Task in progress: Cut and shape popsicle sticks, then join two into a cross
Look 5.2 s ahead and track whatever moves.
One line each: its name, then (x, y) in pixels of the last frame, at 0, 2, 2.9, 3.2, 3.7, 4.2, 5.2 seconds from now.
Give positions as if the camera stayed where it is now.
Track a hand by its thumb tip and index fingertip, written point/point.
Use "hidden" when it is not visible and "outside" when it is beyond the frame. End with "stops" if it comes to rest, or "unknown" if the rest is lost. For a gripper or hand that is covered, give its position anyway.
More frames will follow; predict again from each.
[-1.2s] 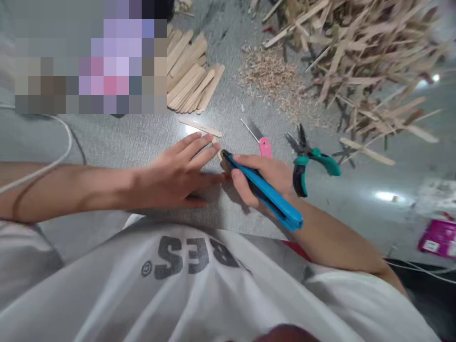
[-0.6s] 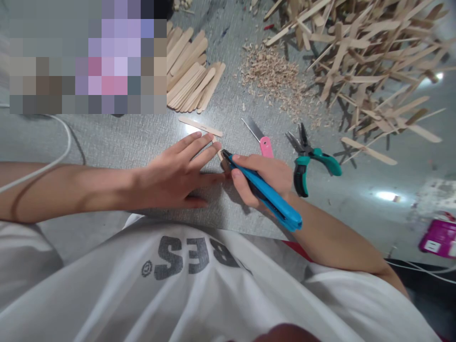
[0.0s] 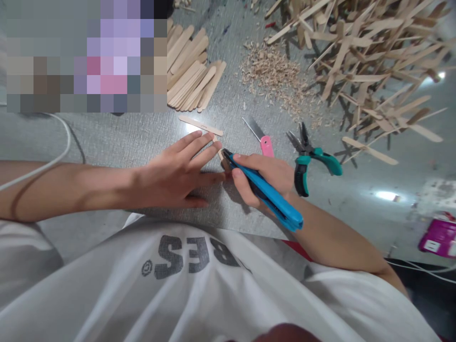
left hand: (204, 200)/(224, 170) (205, 199)/(222, 171) (204, 201)/(233, 168) (204, 200)/(231, 167) (205, 201)/(224, 169) (204, 201)/(226, 169) (205, 201)/(218, 171)

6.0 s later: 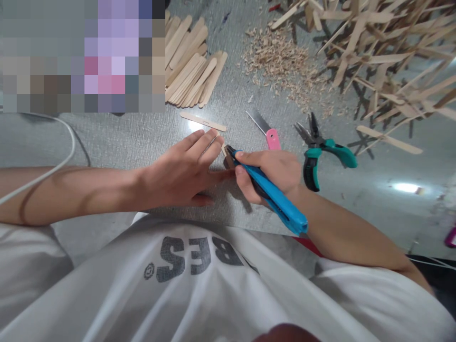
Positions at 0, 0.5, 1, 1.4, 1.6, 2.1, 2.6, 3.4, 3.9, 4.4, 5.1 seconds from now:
blue utility knife: (270, 191) (271, 194) (272, 196) (273, 197) (273, 198) (264, 195) (268, 199) (274, 196) (273, 192) (261, 196) (247, 201)
left hand: (208, 195)/(227, 164) (208, 194)/(229, 163) (207, 192)/(224, 162) (207, 194)/(224, 163) (206, 194)/(224, 163) (202, 189)/(224, 166) (202, 199)/(234, 159) (204, 200)/(236, 161) (204, 199)/(231, 164) (205, 200)/(226, 164) (204, 204)/(228, 165)
right hand: (236, 167)/(224, 162) (235, 169)/(222, 165) (240, 169)/(228, 163) (241, 170)/(232, 167) (242, 170)/(232, 168) (235, 170)/(226, 166) (236, 171)/(226, 166) (241, 166)/(235, 160) (235, 164)/(230, 157) unknown

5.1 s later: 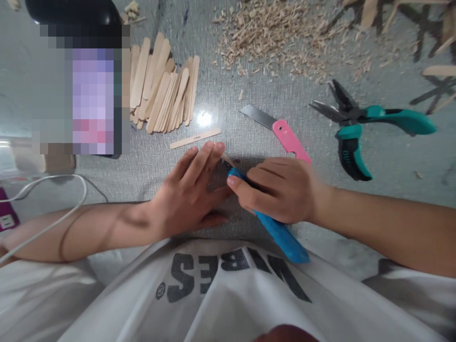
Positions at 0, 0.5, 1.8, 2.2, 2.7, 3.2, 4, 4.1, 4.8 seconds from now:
blue utility knife: (266, 215) (268, 216) (277, 225) (278, 226) (292, 244) (273, 221) stops
right hand: (236, 185)/(225, 187) (237, 185)/(229, 187) (249, 186)/(234, 189) (250, 187)/(236, 189) (248, 197)/(238, 201) (245, 185)/(230, 186) stops

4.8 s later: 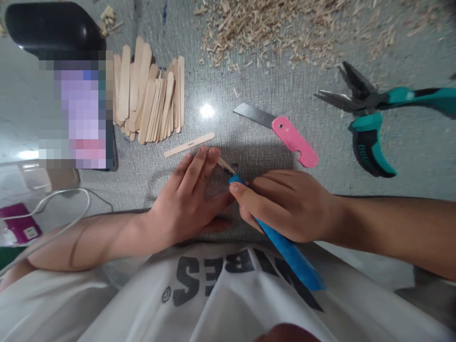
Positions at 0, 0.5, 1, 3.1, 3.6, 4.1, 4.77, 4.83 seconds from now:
blue utility knife: (274, 234) (275, 235) (277, 239) hidden (284, 239) (279, 230) (280, 228) (283, 228)
wooden popsicle stick: (226, 166) (226, 166) (227, 168) (215, 164) (220, 168) (221, 171) stops
left hand: (228, 219)/(236, 179) (226, 220)/(233, 180) (228, 218)/(236, 181) (205, 182)/(210, 179) (213, 181)/(212, 169) (220, 188)/(229, 157) (219, 188)/(230, 159) (220, 187)/(232, 158)

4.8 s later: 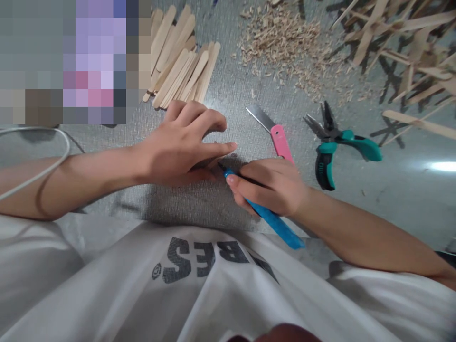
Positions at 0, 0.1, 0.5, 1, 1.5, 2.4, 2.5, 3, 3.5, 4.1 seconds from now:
blue utility knife: (263, 209) (266, 209) (268, 207) (277, 226) (288, 194) (276, 204) (271, 205) (278, 204) stops
right hand: (236, 180)/(229, 186) (236, 179)/(229, 186) (234, 183)/(228, 190) (238, 194)/(239, 198) (245, 173)/(238, 168) (240, 176)/(232, 180) (239, 176)/(229, 183) (243, 178)/(237, 177) (245, 177)/(240, 176) (243, 176)/(234, 174)

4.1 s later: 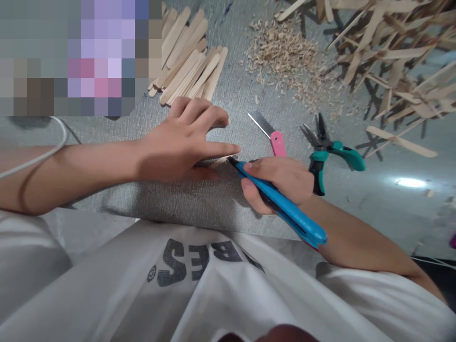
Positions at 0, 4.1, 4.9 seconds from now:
blue utility knife: (279, 202) (283, 192) (274, 196)
left hand: (215, 169)/(232, 147) (204, 202)/(235, 173) (206, 203)/(232, 176)
right hand: (244, 178)/(236, 175) (238, 168)/(233, 161) (233, 171)/(243, 176)

